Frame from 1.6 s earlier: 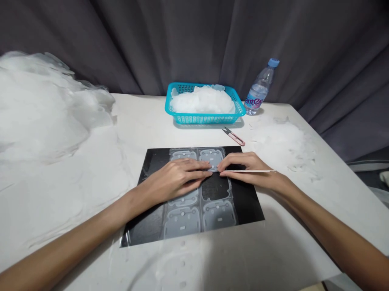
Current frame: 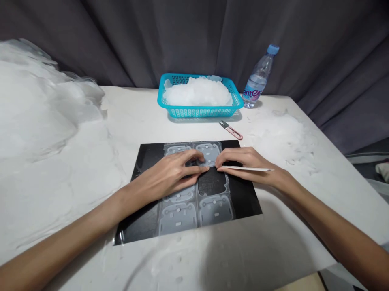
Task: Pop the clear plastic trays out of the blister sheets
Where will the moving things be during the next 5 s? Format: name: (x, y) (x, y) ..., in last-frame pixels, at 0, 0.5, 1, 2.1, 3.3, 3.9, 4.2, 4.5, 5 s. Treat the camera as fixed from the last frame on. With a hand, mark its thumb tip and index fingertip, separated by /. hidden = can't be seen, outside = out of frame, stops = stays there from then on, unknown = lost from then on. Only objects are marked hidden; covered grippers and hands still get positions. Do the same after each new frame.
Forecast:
flat white scraper tool: (246, 168) (242, 175) (242, 177) (246, 167) (249, 148) (249, 170) (270, 168) (228, 191) (223, 188)
left hand: (198, 175)/(210, 170) (199, 174)/(210, 171) (199, 175)/(210, 171) (205, 174)/(209, 177) (204, 176)/(206, 179) (197, 137)/(203, 162) (205, 155)/(202, 159) (203, 154)/(202, 156) (204, 156)/(196, 161)
right hand: (223, 169)/(219, 171) (219, 170)/(216, 173) (217, 170)/(214, 172) (218, 163)/(211, 163) (221, 143)/(218, 151) (216, 162)/(205, 156) (229, 152)/(215, 156) (216, 165)/(213, 159) (216, 166)/(212, 166)

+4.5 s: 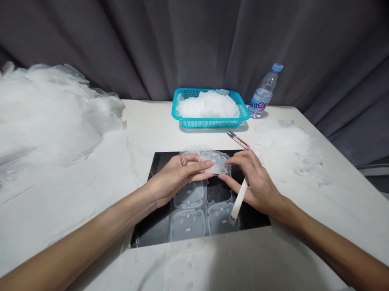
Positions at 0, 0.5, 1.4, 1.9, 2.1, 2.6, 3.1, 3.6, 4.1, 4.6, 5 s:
flat white scraper tool: (240, 199) (234, 196) (243, 178) (257, 168) (251, 172) (237, 182) stops
pink thread snips: (239, 141) (239, 141) (239, 141) (239, 141) (239, 141) (239, 141) (243, 137) (232, 172) (231, 160) (227, 167) (226, 167)
clear plastic tray: (215, 163) (214, 163) (210, 165) (213, 162) (214, 162) (214, 170) (215, 168) (208, 162) (215, 176) (217, 179) (218, 179)
left hand: (215, 163)/(213, 164) (215, 165)/(207, 169) (219, 168)/(217, 169) (220, 165)/(217, 176) (221, 166)/(220, 177) (223, 169)/(216, 184) (219, 164)/(217, 181) (215, 170)/(202, 171) (218, 170)/(215, 171) (215, 173)/(212, 174) (214, 174)/(211, 175)
right hand: (226, 173)/(224, 167) (226, 174)/(221, 174) (223, 171)/(227, 167) (231, 164)/(229, 163) (229, 160)/(232, 157) (237, 160)/(237, 155) (251, 139)/(244, 142) (229, 172)/(219, 171) (227, 167)/(219, 164) stops

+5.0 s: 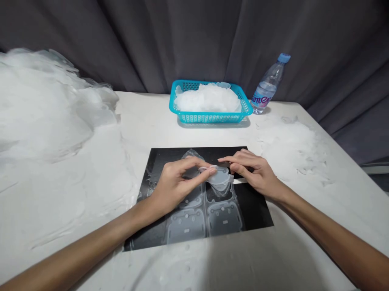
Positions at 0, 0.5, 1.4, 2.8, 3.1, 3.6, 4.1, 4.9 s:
pink thread snips: (227, 164) (225, 166) (225, 166) (228, 153) (244, 142) (244, 145) (228, 162) (227, 164)
right hand: (230, 167)/(218, 161) (230, 168)/(218, 160) (229, 169)/(216, 161) (223, 159)/(224, 163) (239, 145)/(243, 151) (241, 147)/(238, 146) (229, 164)/(221, 161) (227, 165)/(219, 160)

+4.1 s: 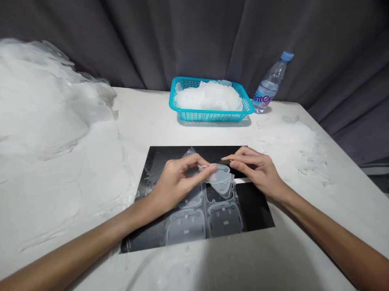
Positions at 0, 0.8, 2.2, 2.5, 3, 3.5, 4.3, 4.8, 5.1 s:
pink thread snips: (230, 162) (229, 163) (244, 146) (249, 147) stops
clear plastic blister sheet: (205, 200) (204, 200) (205, 197) (205, 196) (205, 200) (216, 195) stops
clear plastic tray: (218, 175) (219, 174) (219, 172) (216, 165) (218, 171) (211, 152) (216, 154) (209, 158) (206, 161)
left hand: (215, 170)/(210, 175) (215, 169)/(210, 175) (211, 169)/(213, 168) (207, 166)/(207, 164) (212, 176)/(219, 174) (201, 153)/(199, 157) (205, 165)/(211, 164) (209, 157)/(196, 152) (220, 166)/(204, 154)
right hand: (230, 164)/(222, 160) (229, 164)/(220, 159) (239, 149)/(236, 141) (228, 171)/(222, 165) (225, 176)/(221, 179) (242, 155)/(244, 161) (233, 158)/(234, 155) (227, 166)/(226, 157) (223, 173)/(221, 160)

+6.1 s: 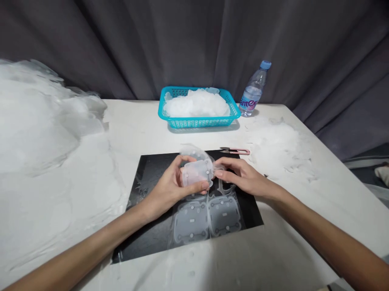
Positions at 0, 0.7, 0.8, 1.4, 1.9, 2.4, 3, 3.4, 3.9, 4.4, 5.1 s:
clear plastic tray: (196, 174) (196, 180) (196, 181) (196, 185) (200, 194) (204, 193) (204, 197) (204, 196) (209, 203) (208, 194) (262, 159)
left hand: (210, 184)/(196, 164) (211, 184)/(207, 183) (212, 184)/(206, 184) (212, 186)/(201, 192) (217, 199)/(205, 202) (216, 189)/(211, 190) (212, 190)/(207, 196) (216, 188)/(210, 193) (220, 196)/(213, 201) (215, 191)/(212, 195) (198, 190)/(201, 171)
right hand: (216, 175)/(212, 174) (212, 177)/(210, 181) (211, 181)/(211, 184) (214, 174)/(213, 179) (214, 180)/(214, 183) (215, 180)/(218, 185) (211, 179)/(215, 185) (213, 180)/(217, 186) (217, 155)/(218, 158) (218, 195)/(218, 191) (259, 151)/(262, 146)

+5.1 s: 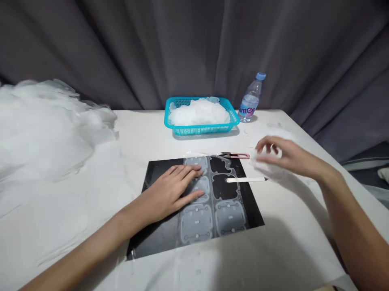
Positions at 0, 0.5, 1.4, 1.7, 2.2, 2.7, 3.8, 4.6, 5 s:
flat white scraper tool: (246, 179) (267, 162) (221, 176) (219, 178) (220, 181) (219, 182) (218, 182) (217, 187) (230, 147)
left hand: (202, 192)/(205, 175) (191, 198)/(195, 176) (193, 203)/(194, 168) (194, 203)/(194, 167) (194, 205)/(194, 168) (194, 204)/(193, 170) (193, 202)/(193, 168) (194, 178)/(181, 188) (193, 181)/(181, 190)
right hand: (258, 154)/(261, 150) (260, 166)/(271, 166) (197, 184)/(197, 184) (196, 184)/(196, 185) (196, 186)/(196, 184) (195, 185)/(195, 184) (197, 184)/(194, 183) (195, 181)/(191, 179) (209, 142)/(209, 148)

